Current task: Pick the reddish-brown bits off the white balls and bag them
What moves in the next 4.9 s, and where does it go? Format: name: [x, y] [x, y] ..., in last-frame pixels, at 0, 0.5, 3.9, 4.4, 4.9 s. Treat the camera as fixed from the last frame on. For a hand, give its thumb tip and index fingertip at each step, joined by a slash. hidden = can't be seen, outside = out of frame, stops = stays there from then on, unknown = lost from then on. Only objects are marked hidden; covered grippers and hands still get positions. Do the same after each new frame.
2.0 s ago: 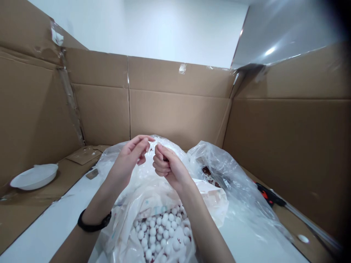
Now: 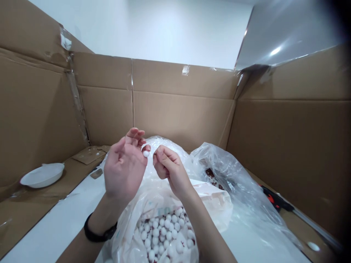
left hand: [125, 137]/[141, 134] [123, 138]/[146, 132] [135, 165]/[137, 162] [145, 166]/[145, 162] [144, 154]/[144, 162]
right hand: [158, 147]/[158, 164] [155, 148]/[156, 165] [197, 178]/[192, 179] [183, 147]/[188, 141] [179, 139]/[181, 141]

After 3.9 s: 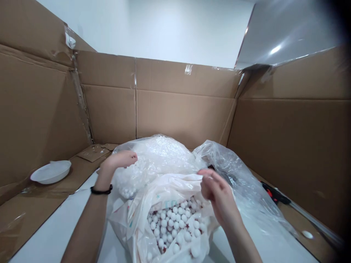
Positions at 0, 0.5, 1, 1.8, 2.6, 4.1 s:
handful of reddish-brown bits: hidden [188, 145] hidden hidden hidden [185, 152]
handful of white balls: hidden hidden [145, 154] [166, 146] [166, 152] [185, 176]
left hand: [142, 162]/[144, 158] [150, 163]/[149, 159] [151, 151]/[150, 158] [168, 144]/[169, 146] [172, 153]/[170, 153] [197, 183]/[190, 180]
right hand: [204, 172]/[198, 173] [187, 144]/[192, 138] [184, 136]/[187, 138] [182, 138]/[182, 150] [178, 146]/[178, 152] [182, 140]/[189, 140]

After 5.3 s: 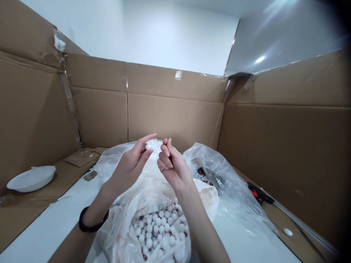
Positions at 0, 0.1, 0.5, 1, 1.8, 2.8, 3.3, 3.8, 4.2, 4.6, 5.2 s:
handful of reddish-brown bits: hidden hidden hidden hidden hidden [169, 158] [168, 159] [167, 158] [163, 158] [162, 161] hidden
handful of white balls: [149, 147] [151, 150] [155, 153] [153, 154] [152, 157] hidden hidden hidden hidden hidden [137, 151]
left hand: [152, 149]/[155, 139] [153, 152]/[153, 142] [153, 155]/[151, 154] [151, 157]/[148, 157] [152, 157]/[148, 159] unknown
right hand: [168, 140]/[166, 142] [170, 138]/[166, 143] [162, 143]/[160, 154] [158, 144]/[158, 155] [154, 145]/[153, 154] [164, 152]/[167, 142] [163, 153]/[166, 143] [161, 151]/[163, 141] [159, 151]/[160, 141] [157, 154]/[157, 142] [156, 145]/[158, 158]

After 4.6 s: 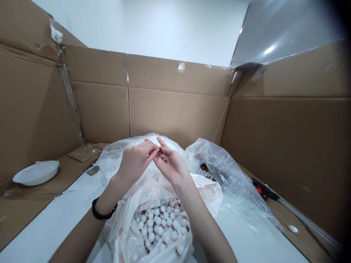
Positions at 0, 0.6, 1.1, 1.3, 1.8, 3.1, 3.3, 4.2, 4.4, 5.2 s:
handful of reddish-brown bits: [164, 157] hidden hidden hidden hidden [168, 152] [169, 153] [172, 151] [172, 151] hidden
handful of white balls: hidden [138, 146] [152, 152] [155, 147] [152, 145] [147, 143] [148, 145] [143, 139] [144, 143] [154, 151]
left hand: [156, 149]/[157, 153] [152, 143]/[150, 146] [159, 149]/[167, 143] [156, 144]/[164, 142] [150, 137]/[152, 145] [144, 134]/[153, 146] [148, 136]/[153, 145] [146, 136]/[145, 138] [149, 140]/[148, 141] [156, 148]/[159, 158]
right hand: [159, 149]/[159, 137] [157, 139]/[159, 153] [169, 137]/[168, 148] [174, 133]/[175, 147] [159, 139]/[161, 156] [168, 148]/[173, 145] [168, 150]/[172, 142] [168, 144]/[171, 136] [169, 142]/[168, 135] [175, 137]/[174, 134]

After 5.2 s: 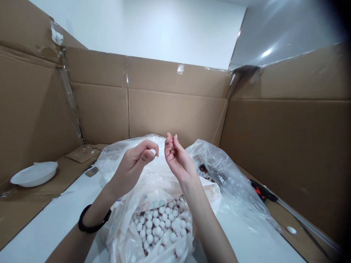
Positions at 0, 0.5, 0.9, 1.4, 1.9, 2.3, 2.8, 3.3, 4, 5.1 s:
handful of white balls: [152, 152] [149, 149] [152, 149] [153, 150] [151, 152] hidden hidden hidden [128, 140] [160, 150]
left hand: [155, 149]/[158, 159] [153, 149]/[154, 142] [156, 151]/[153, 148] [156, 152]/[149, 153] [155, 153]/[149, 155] [156, 150]/[160, 144] [153, 150]/[146, 153] [158, 167]/[168, 169] [131, 130]/[135, 130] [163, 151]/[154, 133]
right hand: [174, 138]/[173, 135] [168, 136]/[167, 143] [162, 140]/[162, 151] [157, 143]/[158, 152] [156, 142]/[158, 153] [163, 138]/[161, 150] [165, 152]/[168, 143] [169, 142]/[170, 144] [166, 137]/[165, 145] [168, 138]/[168, 152]

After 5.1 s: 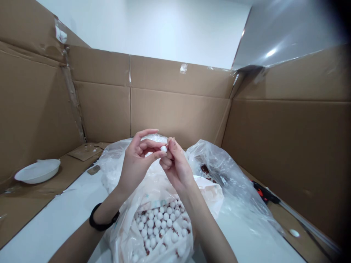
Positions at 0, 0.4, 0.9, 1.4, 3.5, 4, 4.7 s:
handful of white balls: hidden hidden hidden hidden hidden [140, 155] [155, 157]
left hand: [167, 150]/[157, 132] [164, 149]/[154, 132] [164, 152]/[158, 136] [160, 148]/[164, 133] [143, 159]/[142, 156] [149, 152]/[150, 157] [162, 146]/[166, 155]
right hand: [172, 138]/[171, 151] [173, 137]/[168, 150] [169, 139]/[169, 151] [172, 138]/[169, 148] [177, 143]/[181, 140] [179, 133]/[174, 140] [166, 149]/[163, 148]

